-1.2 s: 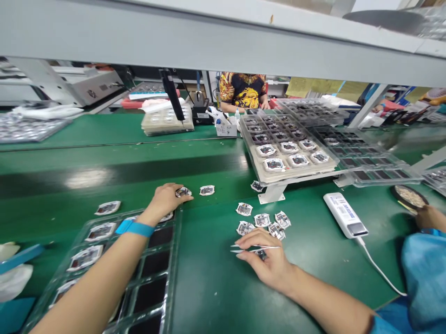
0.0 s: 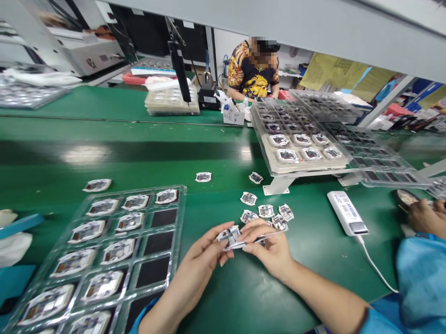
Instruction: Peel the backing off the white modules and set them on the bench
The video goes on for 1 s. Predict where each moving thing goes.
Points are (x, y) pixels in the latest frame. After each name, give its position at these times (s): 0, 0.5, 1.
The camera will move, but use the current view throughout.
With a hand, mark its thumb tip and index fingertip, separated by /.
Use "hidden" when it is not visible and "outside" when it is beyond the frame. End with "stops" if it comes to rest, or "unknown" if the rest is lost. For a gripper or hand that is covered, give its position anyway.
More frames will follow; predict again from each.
white module: (229, 238) (235, 247) (234, 244)
left hand: (232, 239)/(235, 226) (245, 255)/(244, 237) (238, 241)/(240, 235)

